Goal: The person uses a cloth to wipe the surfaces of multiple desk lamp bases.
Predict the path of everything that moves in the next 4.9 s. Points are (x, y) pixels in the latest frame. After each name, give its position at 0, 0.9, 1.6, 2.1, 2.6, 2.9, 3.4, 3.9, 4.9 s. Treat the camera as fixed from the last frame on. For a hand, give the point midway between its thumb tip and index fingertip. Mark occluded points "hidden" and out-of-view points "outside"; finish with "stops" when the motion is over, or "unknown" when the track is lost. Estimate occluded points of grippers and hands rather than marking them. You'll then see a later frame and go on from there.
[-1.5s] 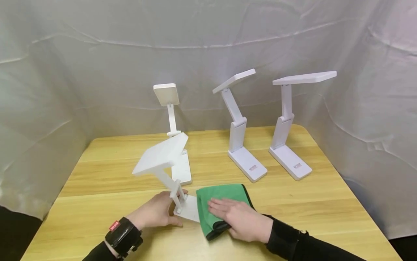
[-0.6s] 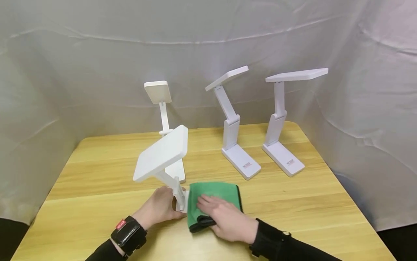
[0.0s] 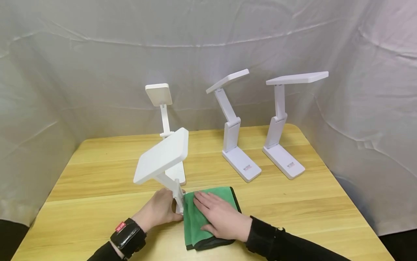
green cloth with black trim: (208, 216) (206, 215) (206, 215) (218, 213) (217, 213) (216, 212) (218, 206) (212, 206) (209, 204)
right hand: (198, 215) (196, 206) (196, 204) (206, 203) (203, 208) (205, 198) (205, 199) (194, 203) (193, 200)

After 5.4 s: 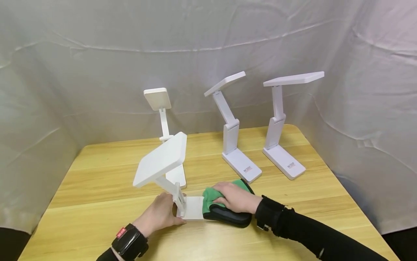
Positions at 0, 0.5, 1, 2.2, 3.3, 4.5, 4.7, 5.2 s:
green cloth with black trim: (228, 203) (214, 208) (214, 205) (223, 208) (233, 214) (215, 208) (220, 205) (232, 209)
right hand: (211, 199) (199, 200) (199, 203) (209, 214) (222, 207) (201, 212) (211, 214) (222, 203)

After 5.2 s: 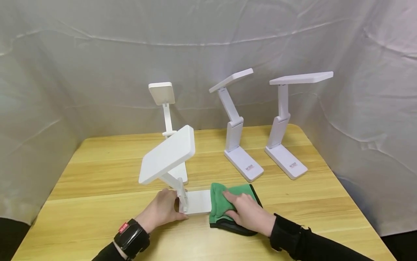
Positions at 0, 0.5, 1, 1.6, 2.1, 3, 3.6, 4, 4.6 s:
white folding desk lamp: (178, 184) (178, 184) (178, 184) (177, 185) (177, 185) (177, 185) (178, 185) (178, 185) (163, 189)
green cloth with black trim: (233, 207) (232, 213) (227, 201) (214, 200) (228, 206) (220, 210) (214, 208) (229, 208) (239, 210)
left hand: (188, 209) (188, 208) (188, 209) (188, 208) (187, 208) (187, 206) (188, 205) (187, 206) (176, 210)
right hand: (224, 201) (224, 203) (216, 194) (199, 200) (217, 206) (207, 212) (202, 207) (220, 212) (231, 199)

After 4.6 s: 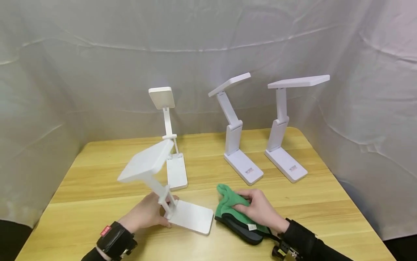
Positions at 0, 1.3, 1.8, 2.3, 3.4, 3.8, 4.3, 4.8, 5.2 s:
white folding desk lamp: (162, 191) (102, 150) (94, 140) stops
white folding desk lamp: (169, 133) (169, 133) (169, 133) (169, 133) (174, 147) (187, 158) stops
green cloth with black trim: (238, 213) (219, 213) (218, 214) (217, 207) (218, 198) (204, 204) (214, 212) (205, 210) (201, 210)
left hand: (175, 213) (118, 174) (110, 161) (103, 156) (184, 159) (198, 173) (197, 174) (197, 177) (197, 178)
right hand: (230, 202) (217, 201) (215, 201) (215, 194) (216, 189) (195, 201) (207, 215) (197, 213) (193, 210)

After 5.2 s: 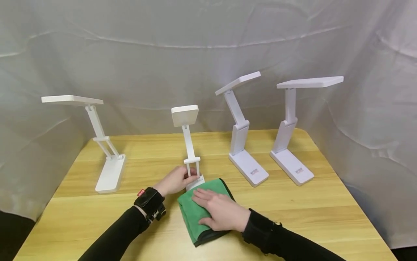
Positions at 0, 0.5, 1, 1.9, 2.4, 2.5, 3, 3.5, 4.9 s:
white folding desk lamp: (192, 157) (192, 157) (191, 161) (181, 170) stops
green cloth with black trim: (205, 210) (210, 211) (222, 212) (228, 208) (224, 198) (230, 199) (218, 199) stops
left hand: (201, 177) (201, 178) (201, 181) (197, 195) stops
right hand: (197, 210) (201, 211) (213, 212) (218, 204) (216, 203) (220, 204) (208, 203) (205, 197) (209, 201)

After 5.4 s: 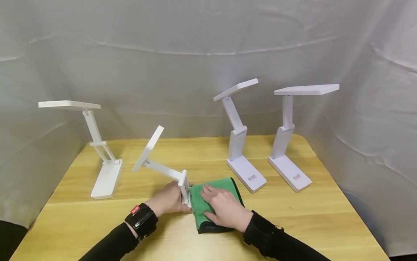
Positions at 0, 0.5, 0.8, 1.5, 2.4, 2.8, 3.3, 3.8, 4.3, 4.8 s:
green cloth with black trim: (214, 204) (215, 205) (216, 205) (218, 204) (226, 206) (215, 203) (217, 206) (226, 210) (215, 205) (220, 205)
right hand: (204, 204) (205, 202) (207, 208) (206, 207) (215, 209) (203, 204) (207, 204) (214, 209) (203, 208) (207, 204)

